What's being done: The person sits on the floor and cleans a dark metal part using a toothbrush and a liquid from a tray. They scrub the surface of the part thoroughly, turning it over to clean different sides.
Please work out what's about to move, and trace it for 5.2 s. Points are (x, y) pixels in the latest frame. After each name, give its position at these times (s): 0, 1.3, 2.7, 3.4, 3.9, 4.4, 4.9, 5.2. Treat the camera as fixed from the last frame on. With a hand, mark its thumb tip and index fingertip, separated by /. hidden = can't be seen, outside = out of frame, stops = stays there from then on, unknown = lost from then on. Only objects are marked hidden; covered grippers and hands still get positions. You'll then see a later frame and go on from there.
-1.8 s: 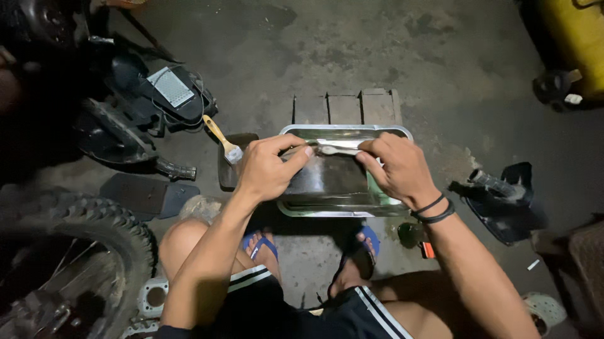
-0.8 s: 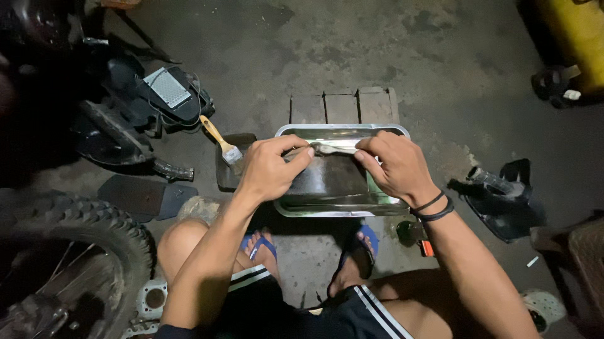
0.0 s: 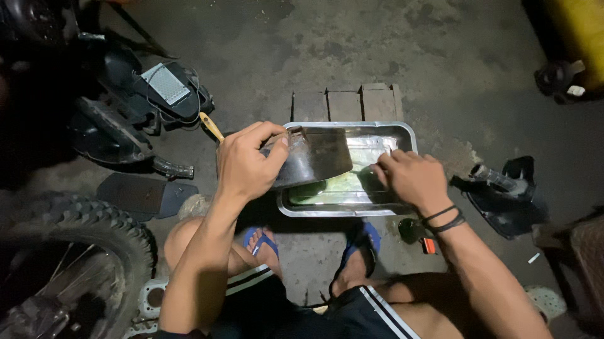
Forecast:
dark metal cover: (297, 157) (319, 170) (321, 172) (320, 168) (308, 165) (316, 173) (325, 165) (322, 166)
white toothbrush: (377, 168) (359, 154) (367, 151) (362, 146) (378, 178) (377, 175) (367, 164) (370, 164)
left hand: (283, 136)/(288, 141) (324, 147)/(324, 146) (323, 144)/(327, 143) (319, 141)/(325, 141) (307, 138)/(311, 139) (322, 147)/(325, 146) (330, 139)/(334, 138) (331, 140)/(334, 137)
right hand: (379, 167)/(386, 166) (382, 160)/(387, 155) (381, 155)/(385, 153) (377, 151)/(378, 147) (388, 178)/(385, 173) (392, 186)/(391, 176) (381, 168)/(381, 163) (386, 167)/(386, 161)

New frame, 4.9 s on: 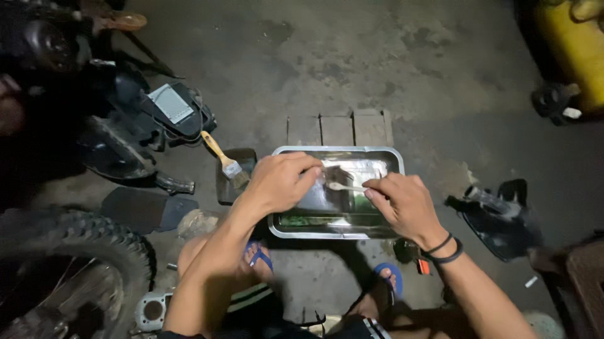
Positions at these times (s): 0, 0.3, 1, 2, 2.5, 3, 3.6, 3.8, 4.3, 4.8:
dark metal cover: (311, 191) (309, 192) (309, 196) (308, 195) (306, 186) (305, 185) (301, 183) (293, 181) (301, 179) (320, 191)
white toothbrush: (355, 188) (357, 188) (358, 184) (351, 184) (369, 179) (364, 182) (358, 190) (374, 178) (352, 209) (397, 190)
left hand: (316, 168)/(321, 165) (316, 168)/(320, 164) (312, 175)/(317, 172) (310, 171)/(314, 170) (295, 162)/(304, 163) (295, 163)/(305, 163) (288, 162)/(297, 163) (269, 154)/(277, 151) (273, 149)/(278, 148) (325, 239)/(314, 218)
right hand: (368, 192)/(368, 187) (372, 192)/(372, 186) (372, 190)/(371, 186) (365, 187)/(364, 182) (377, 182)/(375, 180) (372, 184)/(369, 181) (364, 191)/(361, 186) (387, 184)/(387, 178) (370, 209)/(366, 203) (411, 196)/(417, 193)

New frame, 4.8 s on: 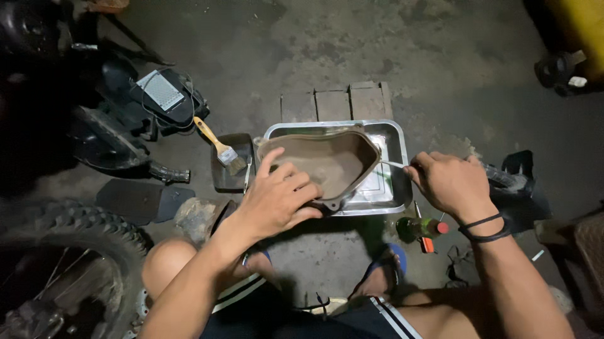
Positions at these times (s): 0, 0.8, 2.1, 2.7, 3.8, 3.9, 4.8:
dark metal cover: (318, 166) (301, 147) (310, 177) (306, 167) (313, 178) (310, 176) (314, 169)
white toothbrush: (398, 166) (376, 175) (345, 178) (364, 166) (345, 162) (350, 160) (352, 161)
left hand: (325, 215)/(312, 194) (302, 188)/(295, 170) (306, 160)/(301, 156) (303, 151)/(301, 148) (309, 158)/(307, 155) (307, 158)/(305, 155) (310, 154)/(305, 149)
right hand: (414, 171)/(419, 168) (392, 180)/(402, 176) (362, 181)/(359, 173) (380, 169)/(378, 163) (359, 168)/(358, 164) (365, 168)/(365, 164) (367, 176)/(372, 176)

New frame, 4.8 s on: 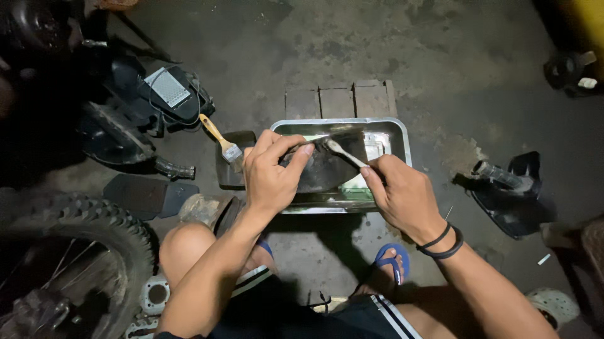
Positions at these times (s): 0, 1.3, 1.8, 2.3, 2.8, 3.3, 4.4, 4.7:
dark metal cover: (313, 165) (309, 169) (311, 169) (308, 169) (305, 167) (291, 141) (289, 148) (296, 151)
white toothbrush: (352, 157) (366, 161) (377, 153) (380, 153) (384, 149) (349, 172) (382, 152) (373, 151)
left hand: (309, 149)/(305, 145) (296, 157)/(294, 154) (293, 156)/(292, 153) (288, 152)/(287, 149) (277, 145)/(280, 145) (246, 127)/(253, 129) (239, 133)/(248, 135) (252, 133)/(261, 138)
right hand: (367, 172)/(373, 172) (376, 175)/(379, 179) (386, 167)/(388, 170) (392, 166)/(395, 168) (394, 162)/(395, 158) (368, 180)/(373, 177) (395, 161)/(393, 153) (382, 157)/(377, 150)

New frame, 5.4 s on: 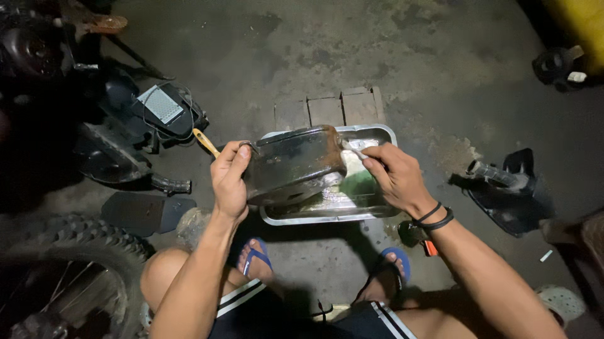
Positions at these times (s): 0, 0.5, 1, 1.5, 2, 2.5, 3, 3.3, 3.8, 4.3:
left hand: (245, 148)/(254, 152) (248, 147)/(256, 150) (240, 146)/(250, 149) (241, 149)/(253, 154) (256, 156)/(264, 159) (259, 157)/(265, 159) (249, 154)/(257, 158) (245, 150)/(253, 156) (251, 151)/(259, 157) (233, 147)/(243, 151)
right hand: (366, 158)/(361, 153) (365, 158)/(362, 151) (365, 158)/(362, 152) (367, 161)/(366, 155) (359, 164)/(359, 158) (362, 166)/(363, 161) (362, 168)/(361, 164) (368, 170)/(364, 163) (375, 161)/(373, 156) (372, 163)/(368, 159)

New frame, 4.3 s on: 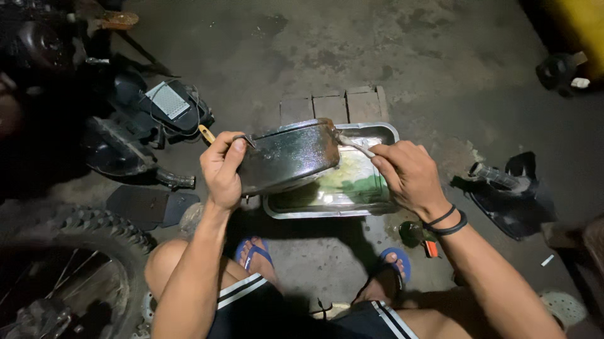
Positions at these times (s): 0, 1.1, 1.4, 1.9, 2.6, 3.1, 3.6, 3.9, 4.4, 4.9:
dark metal cover: (283, 156) (295, 169) (295, 168) (290, 166) (295, 165) (297, 166) (296, 167) (294, 165) (286, 158) (288, 159)
white toothbrush: (364, 150) (360, 153) (362, 152) (363, 151) (371, 155) (373, 154) (366, 154) (356, 172) (368, 151) (361, 150)
left hand: (239, 139)/(248, 144) (265, 149)/(271, 155) (267, 149)/(271, 156) (253, 147)/(260, 153) (263, 145)/(270, 153) (267, 148)/(271, 153) (269, 149)/(272, 153) (259, 148)/(264, 154) (247, 142)/(255, 147) (252, 141)/(259, 147)
right hand: (375, 159)/(371, 155) (368, 153)/(365, 154) (369, 152)/(366, 154) (369, 150)/(362, 153) (378, 153)/(373, 154) (379, 152)/(375, 155) (373, 152)/(368, 155) (361, 172)/(362, 168) (387, 147)/(395, 146) (369, 143)/(373, 154)

